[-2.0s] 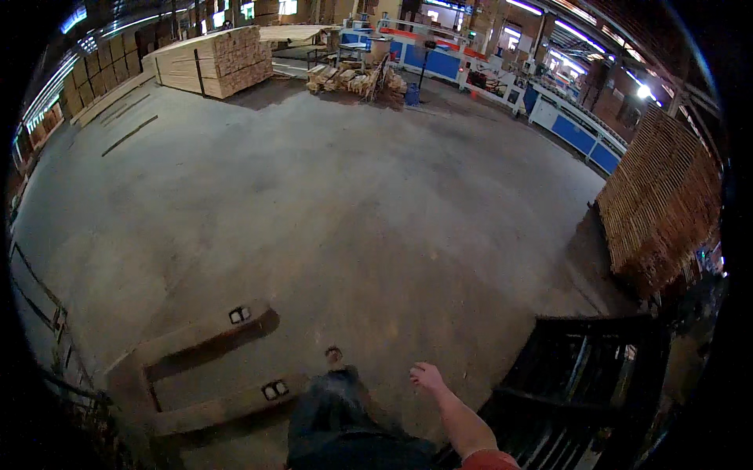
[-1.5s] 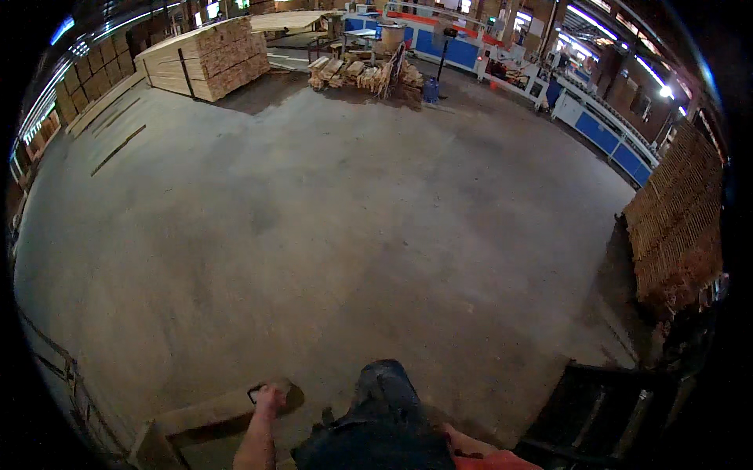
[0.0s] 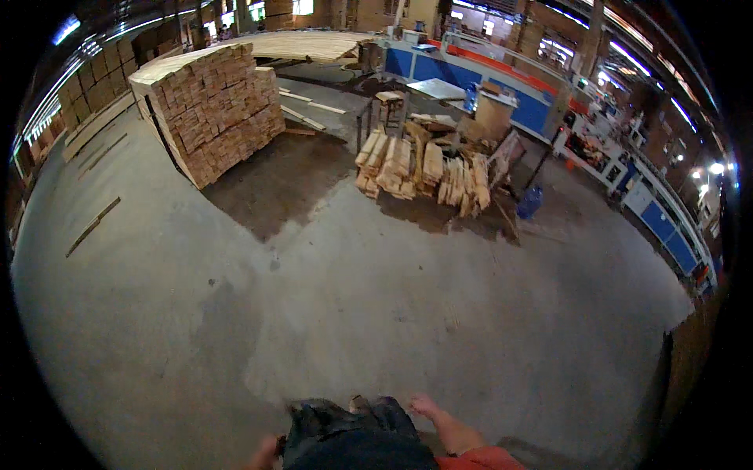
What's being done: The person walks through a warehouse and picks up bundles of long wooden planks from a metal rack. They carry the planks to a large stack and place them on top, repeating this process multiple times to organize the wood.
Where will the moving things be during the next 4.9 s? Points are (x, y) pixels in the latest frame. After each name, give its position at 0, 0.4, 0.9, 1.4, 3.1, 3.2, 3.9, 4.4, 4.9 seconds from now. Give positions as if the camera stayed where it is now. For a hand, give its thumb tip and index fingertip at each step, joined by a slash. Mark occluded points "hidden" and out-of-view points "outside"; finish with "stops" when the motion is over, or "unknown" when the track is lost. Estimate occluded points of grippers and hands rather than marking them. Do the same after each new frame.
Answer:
left hand: (283, 434)/(287, 439) (270, 307)/(271, 311) (243, 181)/(244, 186) (278, 155)/(279, 157) (335, 76)/(335, 78) (337, 75)/(337, 77) (365, 50)/(366, 52) (368, 47)/(368, 50) (364, 44)/(365, 44)
right hand: (410, 408)/(410, 408) (365, 281)/(367, 282) (345, 214)/(347, 218) (336, 139)/(334, 141) (372, 83)/(374, 87) (372, 84)/(374, 87) (382, 68)/(382, 69) (378, 54)/(379, 57) (382, 42)/(382, 45)

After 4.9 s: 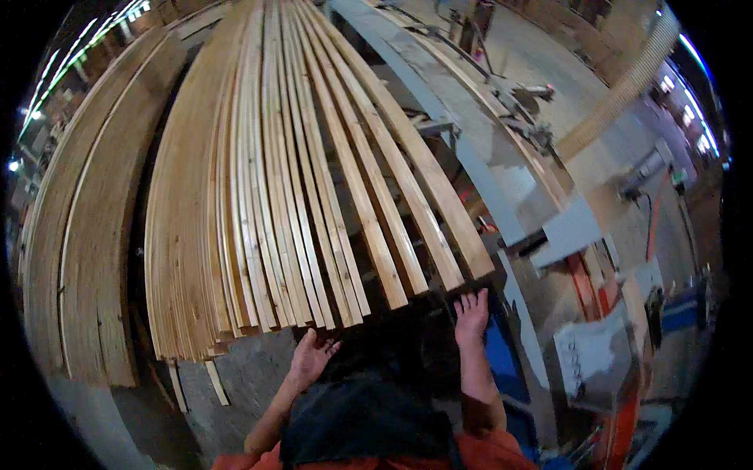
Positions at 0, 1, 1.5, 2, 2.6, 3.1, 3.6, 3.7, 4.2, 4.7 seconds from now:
bundle of long wooden planks: (341, 176) (308, 189) (309, 177) (339, 166) (342, 160) (302, 130) (198, 141) (173, 149) (130, 196) (105, 235)
left hand: (312, 330)/(319, 333) (303, 314)/(316, 314) (320, 311)/(331, 311) (355, 304)/(369, 306) (367, 279)/(362, 271) (307, 257)/(314, 249) (160, 265)/(176, 255) (131, 265)/(146, 255) (103, 282)/(111, 279) (93, 312)/(100, 306)
right hand: (483, 295)/(476, 290) (404, 267)/(386, 276) (401, 266)/(384, 271) (427, 254)/(412, 260) (433, 247)/(421, 255) (429, 244)/(415, 248) (249, 244)/(248, 238) (192, 253)/(195, 246) (136, 251)/(140, 248) (111, 286)/(119, 284)

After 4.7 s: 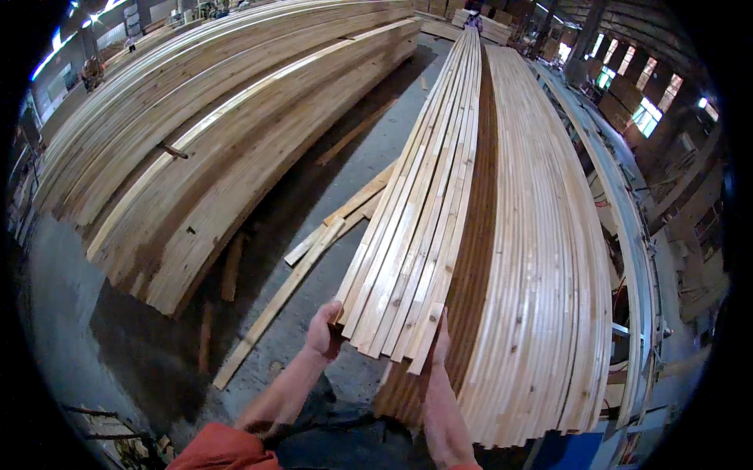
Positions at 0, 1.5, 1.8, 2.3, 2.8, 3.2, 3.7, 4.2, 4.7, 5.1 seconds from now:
bundle of long wooden planks: (426, 211) (186, 185) (185, 191) (194, 200) (180, 202) (171, 192) (319, 90) stops
left hand: (336, 301)/(350, 297) (140, 265)/(160, 264) (145, 266)/(162, 265) (139, 284)/(154, 277) (139, 291)/(151, 284) (129, 274)/(141, 266) (188, 311)/(199, 316) (286, 362)/(282, 362) (404, 388)/(398, 387) (502, 426)/(497, 422)
right hand: (444, 311)/(428, 302) (151, 243)/(158, 253) (147, 245)/(156, 254) (200, 229)/(197, 231) (180, 213)/(180, 218) (182, 179)/(182, 180) (225, 283)/(233, 286) (388, 447)/(379, 454) (370, 459)/(374, 456) (446, 469)/(447, 468)

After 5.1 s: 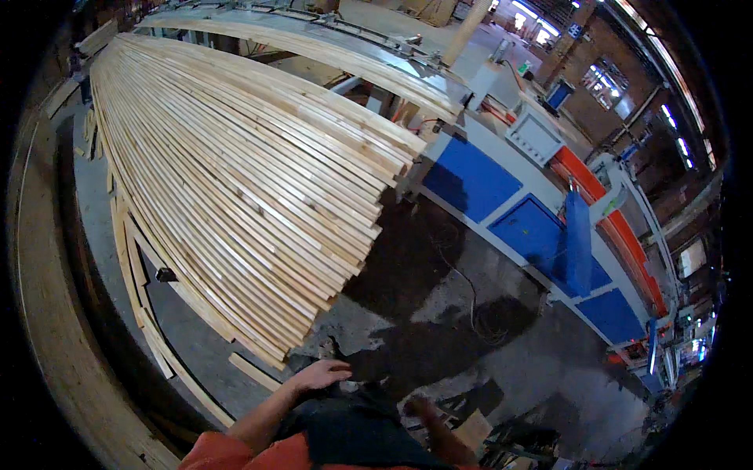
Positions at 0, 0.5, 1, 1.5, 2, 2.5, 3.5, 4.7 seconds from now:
bundle of long wooden planks: (312, 117) (312, 117) (317, 102) (320, 102) (311, 115) (325, 95) (312, 96) (322, 110)
left hand: (348, 374)/(346, 365) (371, 242)/(364, 232) (373, 194)/(357, 199) (373, 185)/(364, 194) (371, 184)/(365, 197) (392, 155)/(385, 168) (384, 156)/(386, 161) (387, 185)/(378, 196)
right hand: (406, 403)/(408, 397) (429, 184)/(438, 175) (409, 152)/(410, 153) (407, 148)/(406, 153) (382, 150)/(374, 165) (393, 136)/(384, 153) (390, 138)/(382, 153) (391, 131)/(380, 148)

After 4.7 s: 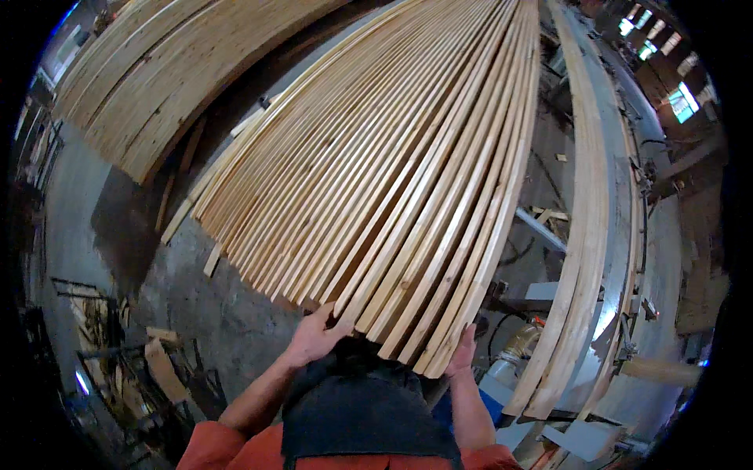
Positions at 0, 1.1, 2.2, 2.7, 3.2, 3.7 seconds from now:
bundle of long wooden planks: (461, 206) (484, 232) (423, 139) (368, 119) (376, 105) (379, 105)
left hand: (347, 324)/(340, 312) (367, 322)/(384, 319) (318, 225)/(336, 233) (278, 225)/(300, 234) (264, 234)/(279, 234) (238, 227)/(254, 224)
right hand: (475, 325)/(451, 314) (500, 337)/(472, 328) (458, 296)/(445, 279) (463, 302)/(440, 272) (440, 285)/(418, 264) (413, 275)/(390, 258)

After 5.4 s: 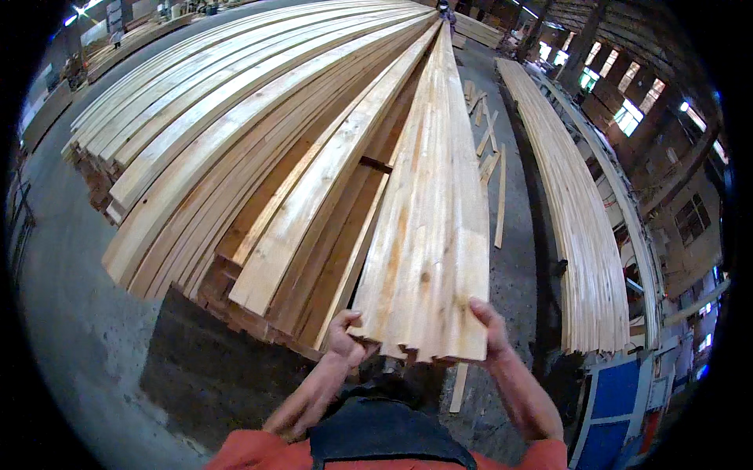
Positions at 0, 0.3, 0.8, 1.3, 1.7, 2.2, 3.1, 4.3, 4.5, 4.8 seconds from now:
bundle of long wooden planks: (432, 211) (385, 214) (371, 230) (340, 229) (332, 221) (341, 201) (358, 184) hidden hidden hidden
left hand: (355, 311)/(376, 304) (302, 316)/(318, 303) (326, 355)/(335, 338) (311, 346)/(324, 330) (296, 335)/(314, 327) (309, 372)/(316, 372) (323, 380)/(328, 371) (494, 362)/(487, 361) (504, 365)/(496, 367) (567, 356)/(560, 356)
right hand: (474, 302)/(450, 300) (394, 301)/(380, 298) (400, 285)/(365, 281) (355, 247)/(327, 246) (347, 252)/(352, 249) (356, 244)/(358, 240) (333, 248)/(338, 243) (494, 433)/(488, 433) (511, 436)/(502, 437) (568, 414)/(562, 416)

